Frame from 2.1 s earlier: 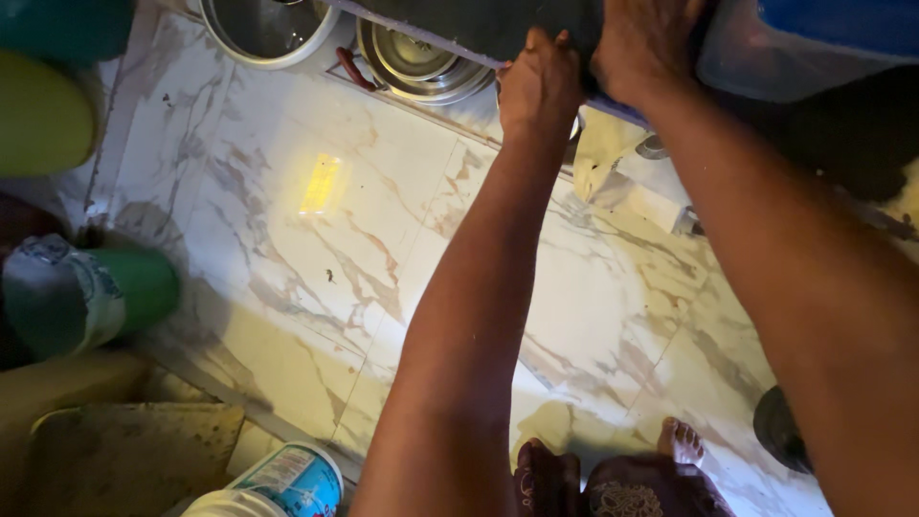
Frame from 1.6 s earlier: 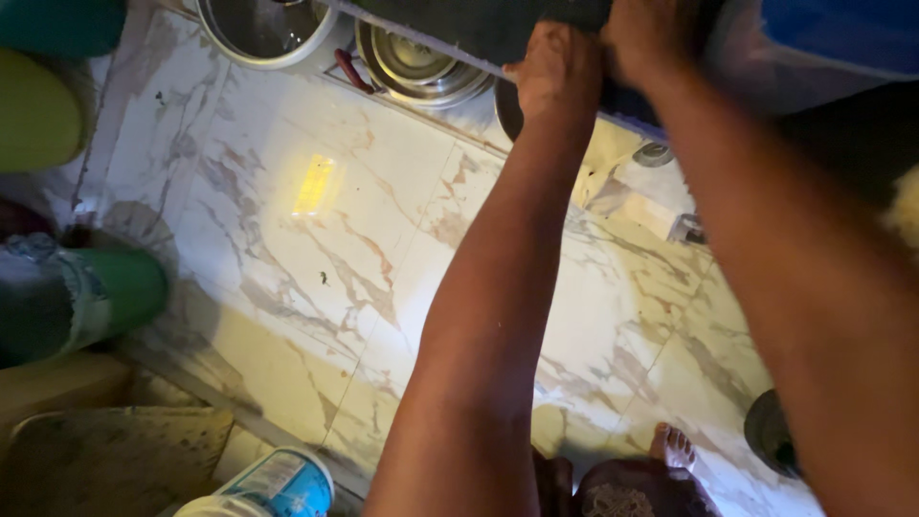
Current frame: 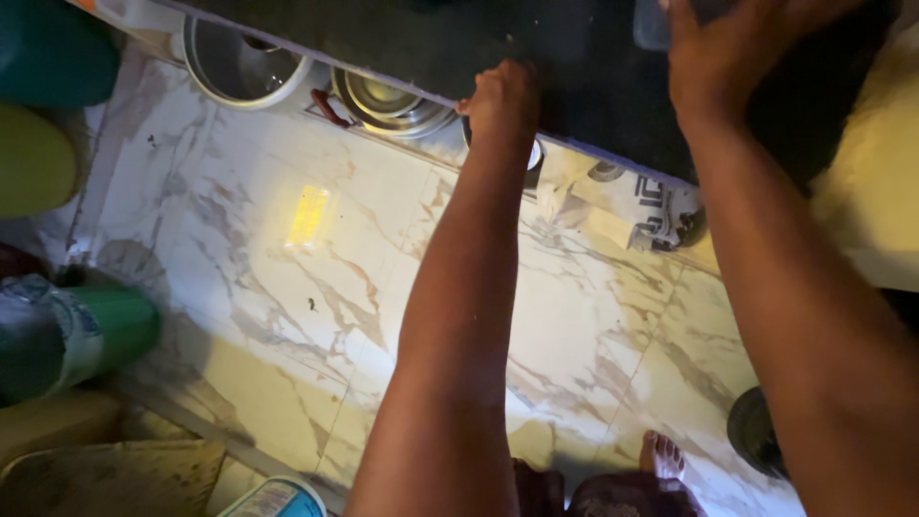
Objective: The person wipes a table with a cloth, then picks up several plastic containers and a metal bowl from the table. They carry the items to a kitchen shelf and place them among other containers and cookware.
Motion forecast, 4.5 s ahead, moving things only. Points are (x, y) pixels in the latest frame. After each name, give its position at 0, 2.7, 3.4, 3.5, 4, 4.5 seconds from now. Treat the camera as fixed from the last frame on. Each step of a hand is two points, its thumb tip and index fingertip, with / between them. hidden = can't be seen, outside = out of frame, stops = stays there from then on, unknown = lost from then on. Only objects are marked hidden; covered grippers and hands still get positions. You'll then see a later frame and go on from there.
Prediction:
left hand: (517, 86)/(516, 81) (523, 104)/(525, 97) (457, 249)/(386, 160) (433, 253)/(334, 153) unknown
right hand: (676, 18)/outside outside (482, 160)/outside (438, 201)/(330, 2) unknown

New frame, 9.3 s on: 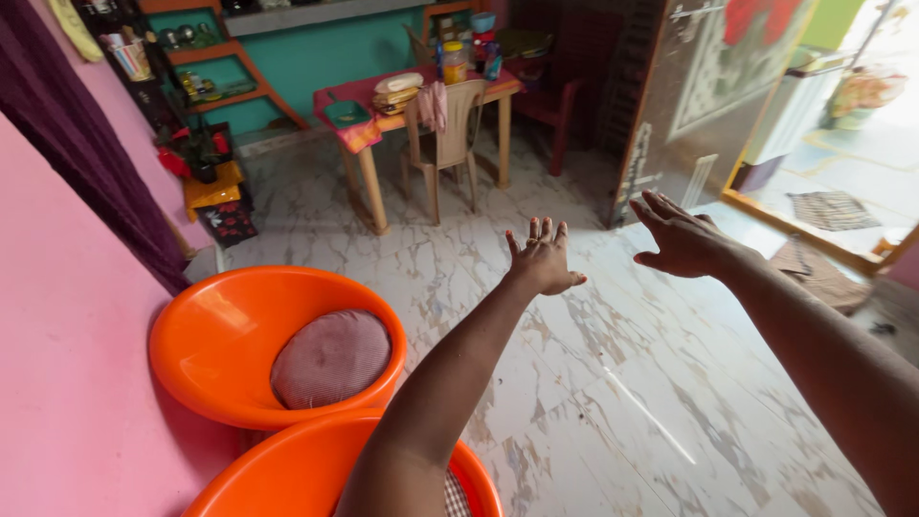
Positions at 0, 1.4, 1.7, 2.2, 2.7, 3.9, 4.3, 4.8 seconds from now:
left hand: (584, 279)/(561, 220) (529, 87)/(511, 63) (506, 71)/(488, 52) (502, 51)/(487, 35) (485, 44)/(470, 28) (448, 59)/(443, 46) (449, 55)/(444, 47) (459, 35)/(452, 27)
right hand: (636, 260)/(635, 200) (557, 73)/(550, 49) (533, 65)/(525, 46) (529, 43)/(524, 27) (503, 41)/(495, 25) (451, 61)/(447, 44) (457, 48)/(451, 43) (475, 24)/(466, 9)

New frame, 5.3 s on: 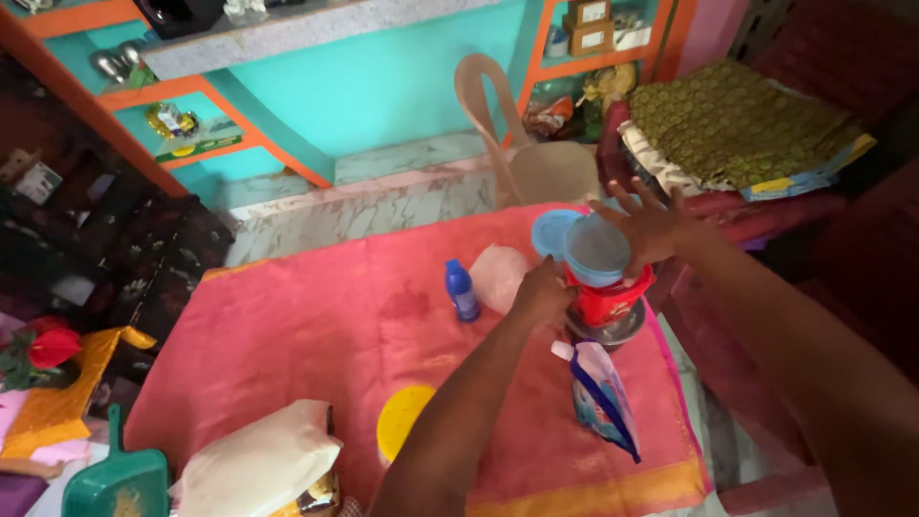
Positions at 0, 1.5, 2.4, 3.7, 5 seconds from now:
clear jar with yellow lid and orange label: (406, 427) (406, 427) (406, 427) outside hidden
light blue oval lidded container: (603, 248) (522, 240) (439, 326) outside hidden
red plastic container: (607, 297) (432, 256) (381, 382) outside hidden
left hand: (572, 300)/(562, 278) (429, 273)/(396, 273) (384, 366)/(355, 355) outside unknown
right hand: (632, 289)/(590, 204) (511, 278)/(524, 194) (432, 362)/(420, 291) outside unknown

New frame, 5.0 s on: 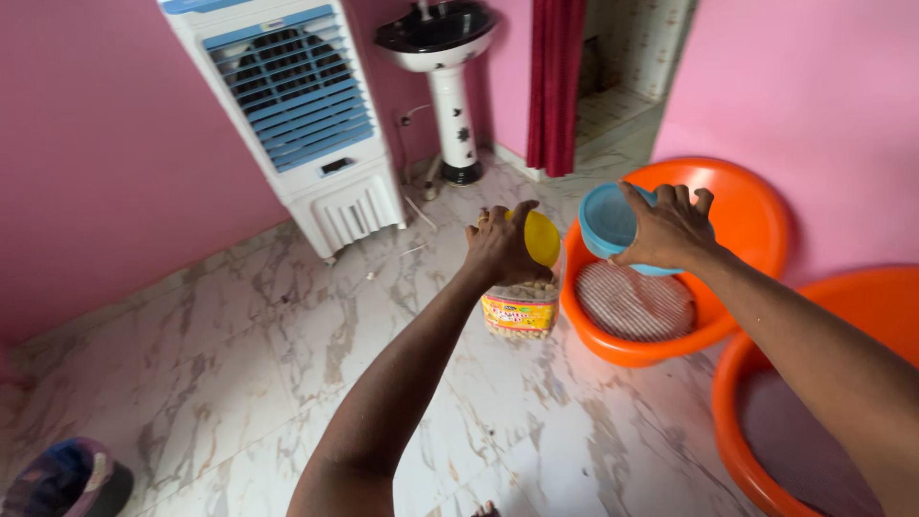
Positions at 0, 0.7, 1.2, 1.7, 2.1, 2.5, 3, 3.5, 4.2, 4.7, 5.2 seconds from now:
clear jar with yellow lid and orange label: (523, 279) (468, 135) (498, 72) (543, 36) (605, 9) outside outside outside outside outside outside
light blue oval lidded container: (632, 227) (531, 99) (541, 41) (586, 11) outside outside outside outside outside outside outside
left hand: (547, 282)/(533, 200) (474, 123)/(469, 73) (503, 56)/(500, 17) (549, 21)/outside outside outside outside outside outside outside outside
right hand: (615, 268)/(625, 182) (523, 128)/(530, 72) (535, 62)/(540, 19) (575, 27)/outside outside outside outside outside outside outside outside

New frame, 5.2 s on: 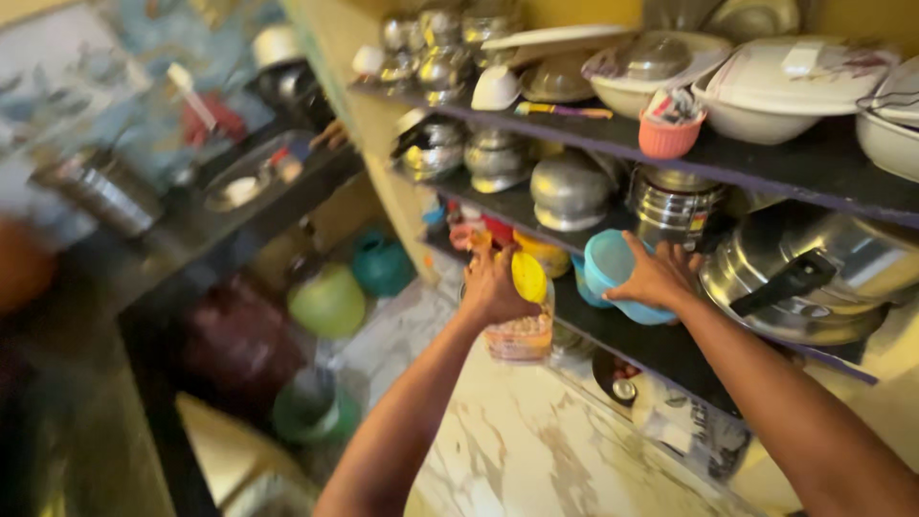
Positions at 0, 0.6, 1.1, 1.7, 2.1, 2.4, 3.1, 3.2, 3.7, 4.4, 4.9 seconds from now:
clear jar with yellow lid and orange label: (521, 309) (558, 252) (573, 241) (574, 274) (623, 317) (664, 318) (673, 315) (673, 315) (673, 315) (727, 312) (723, 303)
light blue oval lidded container: (627, 274) (654, 232) (658, 236) (639, 334) (675, 380) (691, 387) (644, 349) (644, 345) (648, 332) stops
left hand: (538, 312)/(514, 240) (566, 255)/(575, 192) (577, 248)/(605, 202) (570, 290)/(604, 258) (611, 331)/(637, 305) (652, 333)/(674, 310) (701, 317)/(718, 296) (684, 314)/(697, 296) (636, 328)/(643, 306) stops
right hand: (606, 303)/(627, 232) (627, 253)/(669, 194) (627, 253)/(681, 205) (608, 335)/(677, 314) (642, 374)/(714, 370) (661, 380)/(727, 385) (627, 359)/(645, 333) (625, 355)/(639, 331) (629, 334)/(644, 312) (704, 357)/(719, 353) (703, 349)/(719, 342)

